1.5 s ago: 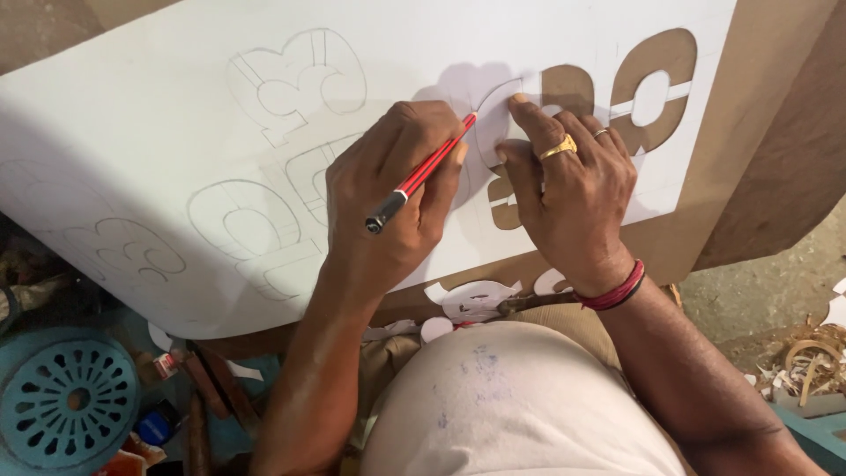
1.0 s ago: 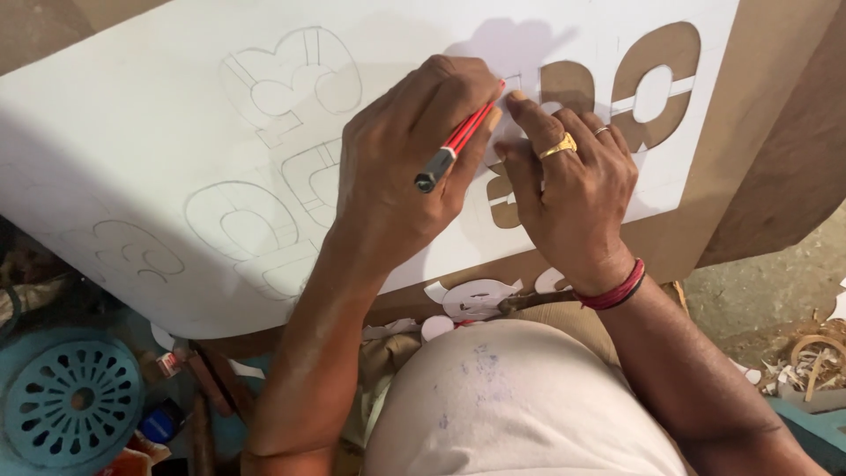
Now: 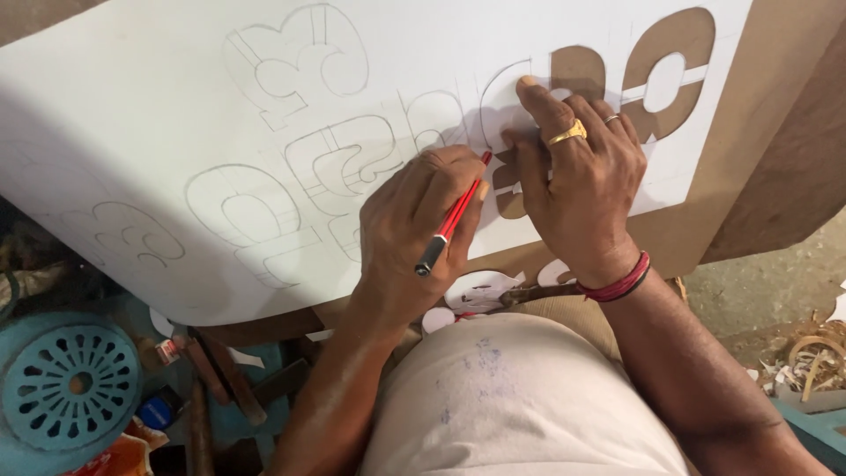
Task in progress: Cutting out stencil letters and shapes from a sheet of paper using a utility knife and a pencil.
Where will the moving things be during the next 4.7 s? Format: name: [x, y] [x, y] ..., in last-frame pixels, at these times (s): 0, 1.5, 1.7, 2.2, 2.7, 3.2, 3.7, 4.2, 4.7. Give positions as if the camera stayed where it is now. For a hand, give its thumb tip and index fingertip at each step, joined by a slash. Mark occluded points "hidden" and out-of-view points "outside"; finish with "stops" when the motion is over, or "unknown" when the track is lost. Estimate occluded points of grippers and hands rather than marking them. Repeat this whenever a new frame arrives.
red pencil with black end: [455, 213] hidden hidden [619, 400] [619, 400] [569, 394] [649, 177] [638, 159] [613, 172]
left hand: [483, 181]/[476, 172] [647, 383]/[640, 371] [594, 421]/[595, 416] [510, 132]/[511, 81] [502, 130]/[511, 81] [496, 128]/[502, 81] [498, 129]/[505, 80] [496, 128]/[506, 82] [494, 124]/[503, 79]
right hand: [522, 132]/[531, 91] [510, 128]/[524, 84] [512, 114]/[523, 71] [514, 120]/[526, 75] [544, 154]/[554, 120] [564, 393]/[586, 383] [597, 146]/[605, 133] [584, 121]/[589, 115] [560, 139]/[567, 132]

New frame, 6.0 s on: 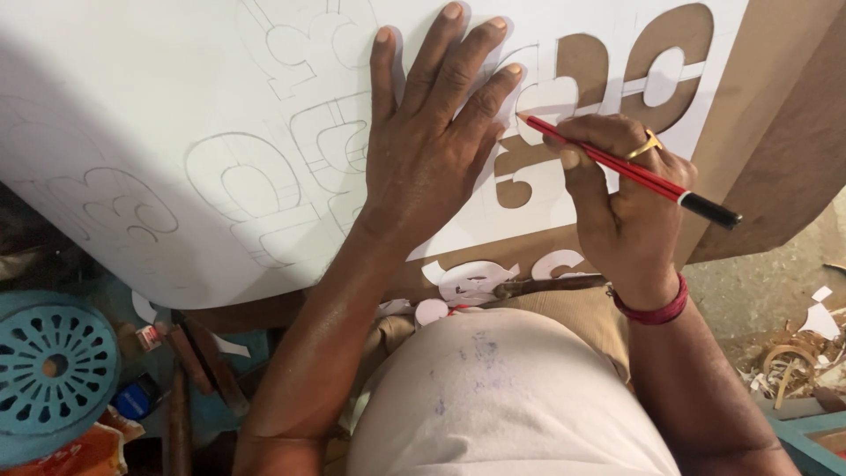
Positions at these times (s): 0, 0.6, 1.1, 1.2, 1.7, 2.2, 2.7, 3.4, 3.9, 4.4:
red pencil with black end: [627, 169] [652, 143] [631, 143] [624, 142] [628, 167] [620, 138] [637, 177] [614, 193] [587, 190] [619, 183]
left hand: [495, 128]/[508, 83] [495, 130]/[509, 85] [494, 127]/[510, 80] [494, 127]/[509, 80] [494, 127]/[508, 82] [498, 128]/[506, 87] [491, 128]/[502, 80] [488, 119]/[504, 79] [485, 120]/[500, 78] [481, 117]/[498, 80]
right hand: [567, 142]/[572, 136] [604, 107]/[602, 93] [587, 101]/[590, 85] [584, 108]/[584, 92] [583, 131]/[584, 114] [574, 106]/[576, 85] [582, 152]/[581, 143] [560, 172]/[559, 159] [538, 170]/[541, 157] [568, 161]/[570, 145]

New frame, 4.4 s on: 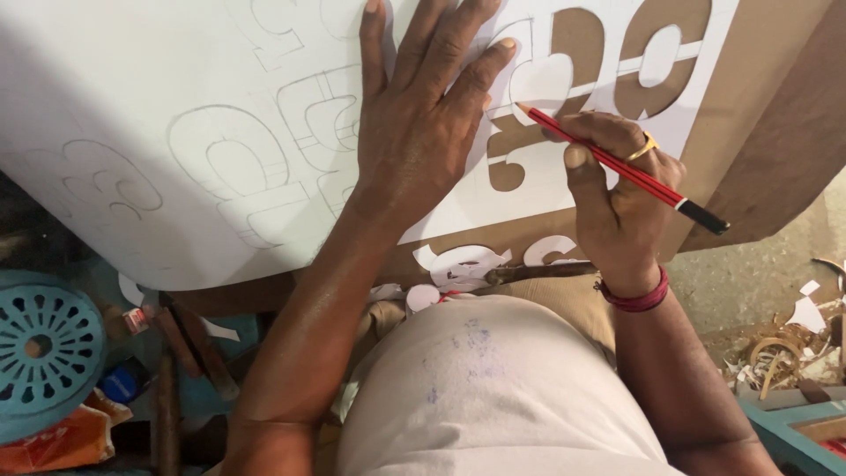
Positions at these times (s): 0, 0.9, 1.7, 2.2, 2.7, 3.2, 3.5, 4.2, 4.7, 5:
red pencil with black end: [620, 167] [619, 176] [635, 274] [654, 386] stops
white paper stencil sheet: [330, 95] [330, 95] [330, 95] [309, 135] [311, 124] [312, 113] [301, 150] [312, 160] [323, 127] [338, 89]
flat dark-handled utility knife: [545, 271] [545, 271] [545, 271] [545, 271] [532, 285] [546, 274] [593, 262] [664, 238] [709, 226] [704, 215]
left hand: [480, 96]/[499, 57] [507, 123]/[502, 61] [412, 54]/outside [382, 40]/[398, 42] unknown
right hand: [569, 143]/[571, 127] [580, 159]/[583, 131] [515, 469]/[535, 436] [610, 316]/[607, 312] [557, 300]/[545, 274] [563, 287]/[552, 274] [608, 275]/[602, 270] [667, 249]/[675, 233] [688, 243]/[684, 236] [674, 233]/[684, 197]

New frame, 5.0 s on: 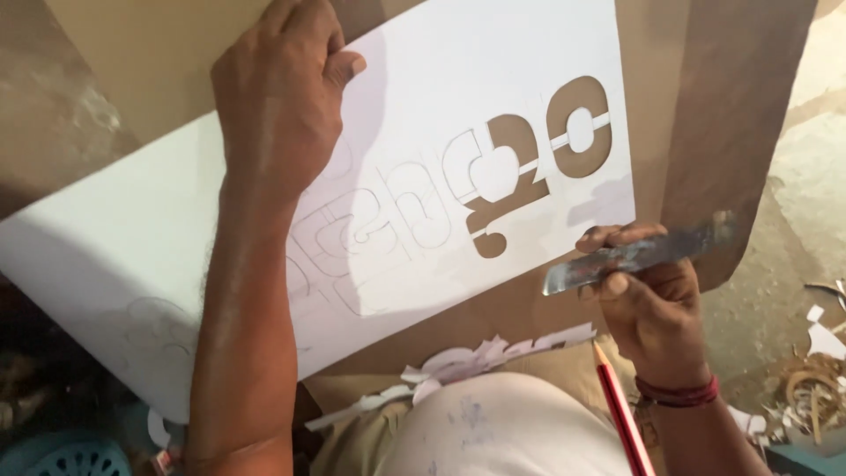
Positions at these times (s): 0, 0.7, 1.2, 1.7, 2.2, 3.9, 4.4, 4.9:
white paper stencil sheet: [324, 212] [271, 169] [258, 168] [237, 179] [117, 143] [210, 240] [203, 272] [194, 266]
flat dark-handled utility knife: [641, 257] [558, 148] [560, 158] [658, 182] [640, 204] [755, 200] [734, 209] [669, 203]
left hand: [360, 58]/[329, 55] outside outside outside outside [102, 81]/[88, 82] [103, 107]/[91, 97] [108, 117]/[99, 120]
right hand: [618, 275]/[619, 245] [508, 151]/[509, 129] [513, 149]/[515, 126] [621, 170]/[615, 149] [649, 189]/[644, 157] [723, 178]/[712, 180] [723, 184]/[728, 175] [638, 179]/[656, 165]

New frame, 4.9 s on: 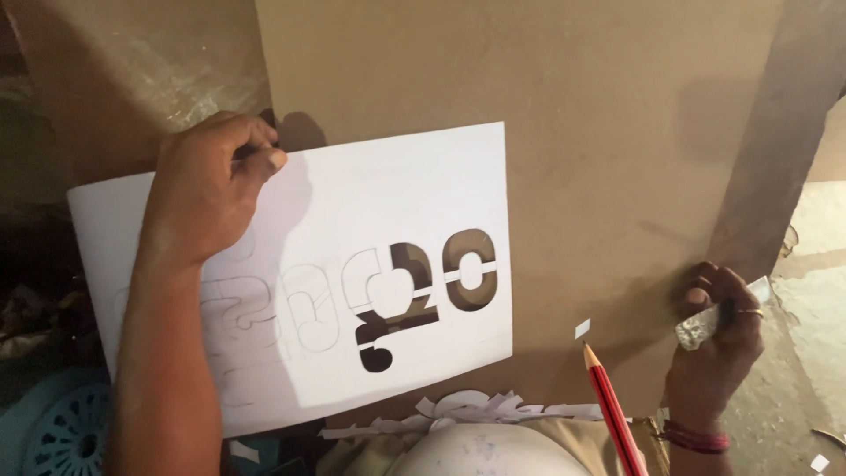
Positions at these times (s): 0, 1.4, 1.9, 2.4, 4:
white paper stencil sheet: [291, 280] [323, 223] [331, 222] stops
flat dark-handled utility knife: [720, 315] [654, 295] [581, 226] [612, 203] [549, 127]
left hand: [281, 152]/[272, 153] [286, 80]/[266, 96] unknown
right hand: [690, 288]/[708, 278] [655, 300]/[635, 233] [513, 224]/[504, 199] [537, 196]/[556, 176] [514, 146]/[494, 145]

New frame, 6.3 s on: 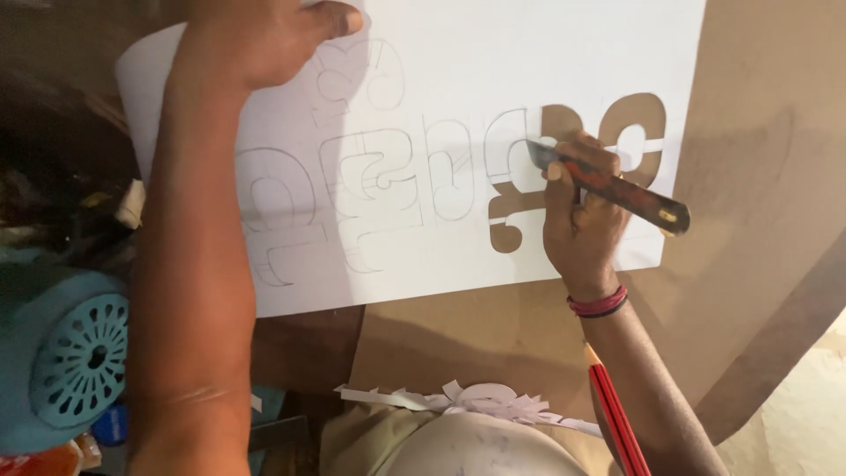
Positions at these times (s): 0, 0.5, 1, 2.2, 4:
white paper stencil sheet: [403, 152] [432, 142] hidden [389, 243] [458, 236]
flat dark-handled utility knife: [608, 186] [707, 206] [739, 210] [691, 129] hidden
left hand: [354, 17]/[327, 1] outside/[420, 2] unknown
right hand: [567, 168]/[572, 150] [625, 186]/[631, 177] [669, 187]/[677, 177] [617, 108]/[623, 99] unknown

